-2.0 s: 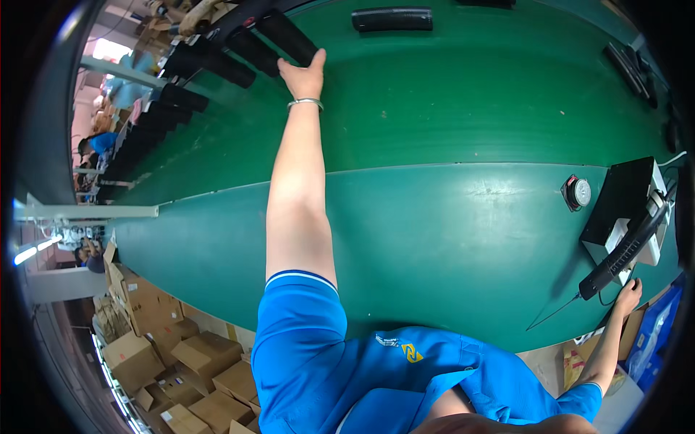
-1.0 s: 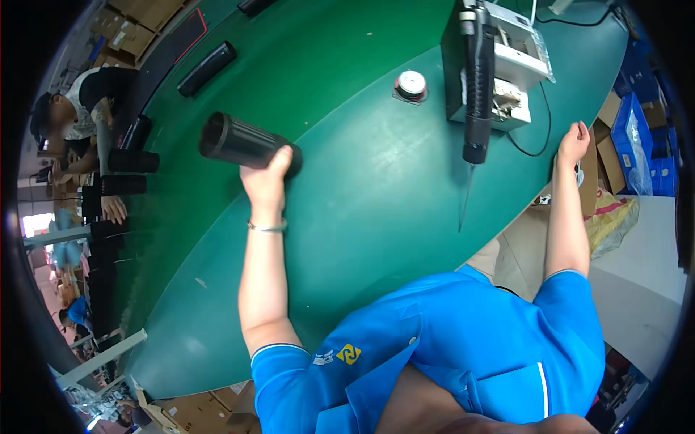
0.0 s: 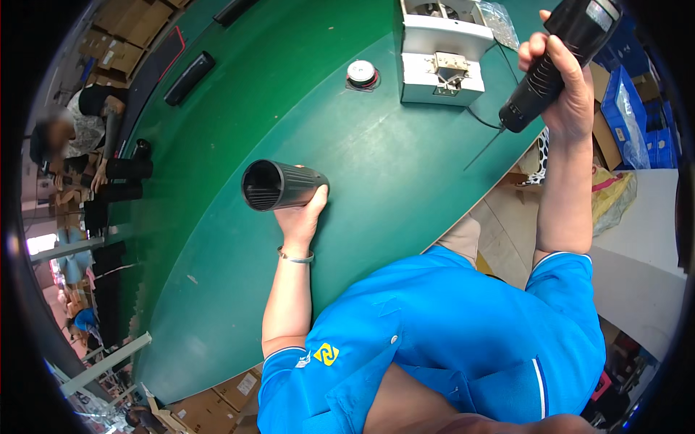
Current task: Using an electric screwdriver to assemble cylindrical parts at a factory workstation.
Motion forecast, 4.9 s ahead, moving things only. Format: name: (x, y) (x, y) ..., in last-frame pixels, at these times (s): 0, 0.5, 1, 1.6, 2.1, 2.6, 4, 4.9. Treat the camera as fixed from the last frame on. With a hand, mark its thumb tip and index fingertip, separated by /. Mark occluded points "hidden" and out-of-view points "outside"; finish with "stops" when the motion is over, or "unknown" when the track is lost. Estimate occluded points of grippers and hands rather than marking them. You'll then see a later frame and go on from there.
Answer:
black perforated cylindrical housing: (282, 186) (281, 187) (287, 187) (291, 190) (338, 212) (330, 227) (337, 229) (319, 200)
black electric screwdriver: (557, 63) (541, 64) (554, 99) (549, 27) hidden hidden (398, 225) hidden
left hand: (325, 187)/(303, 169) (324, 187)/(299, 167) (328, 189)/(306, 170) (330, 191)/(307, 171) (338, 213)/(304, 190) (332, 228)/(300, 208) (331, 225)/(297, 209) (335, 218)/(302, 186)
right hand: (550, 40)/(533, 22) (516, 61)/(509, 22) (523, 134)/(503, 55) unknown

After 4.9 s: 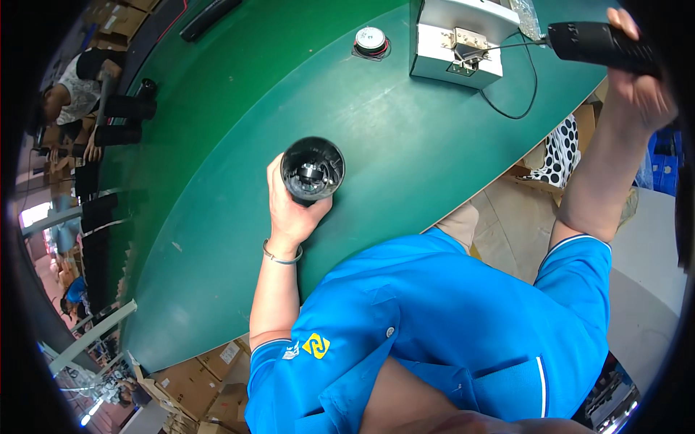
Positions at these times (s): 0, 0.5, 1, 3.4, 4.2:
black perforated cylindrical housing: (313, 170) (336, 199) (330, 191) (319, 196) (338, 183)
black electric screwdriver: hidden hidden (516, 196) hidden (499, 175)
left hand: (328, 191)/(295, 154) (335, 195)/(297, 163) (330, 191)/(295, 171) (326, 198)/(296, 166) (344, 197)/(306, 167)

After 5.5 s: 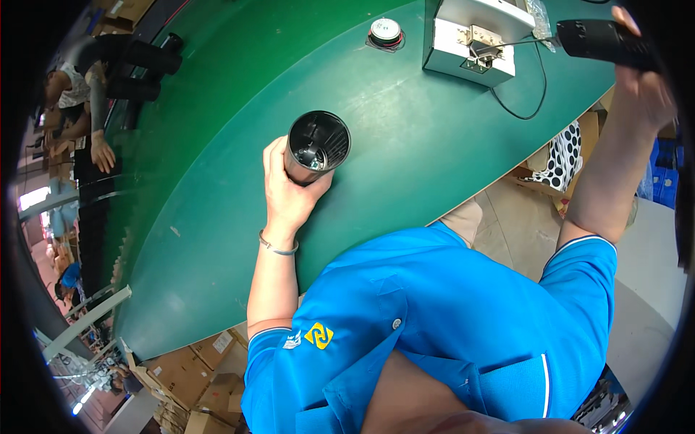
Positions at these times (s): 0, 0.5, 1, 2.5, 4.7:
black perforated cylindrical housing: (317, 146) (340, 184) (346, 180) (303, 137) hidden
black electric screwdriver: hidden hidden (519, 171) (607, 156) hidden
left hand: (323, 170)/(292, 131) (339, 184)/(305, 152) (344, 182)/(313, 154) (321, 163)/(286, 133) (340, 182)/(305, 152)

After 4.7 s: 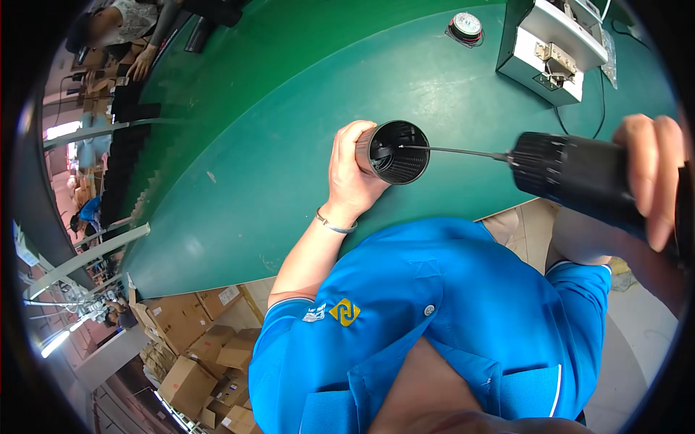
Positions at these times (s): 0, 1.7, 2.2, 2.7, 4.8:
black perforated cylindrical housing: (393, 152) (366, 117) (398, 154) (414, 144) (418, 151)
left hand: (397, 161)/(372, 123) (380, 145)/(359, 96) (402, 153)/(376, 107) (413, 151)/(389, 113) (411, 154)/(392, 118)

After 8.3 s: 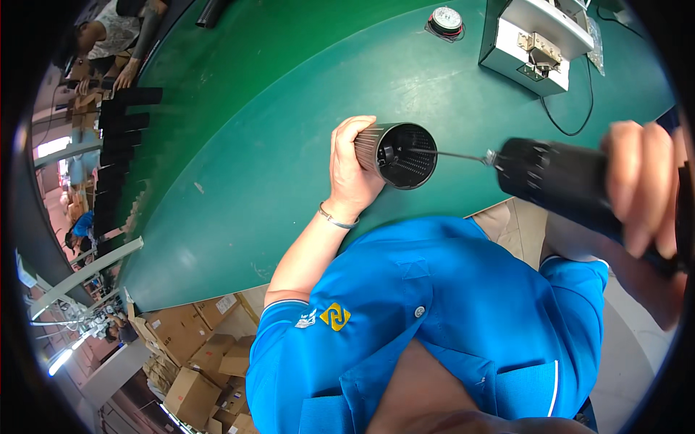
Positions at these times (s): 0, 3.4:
left hand: (397, 156)/(367, 121) (382, 162)/(353, 126)

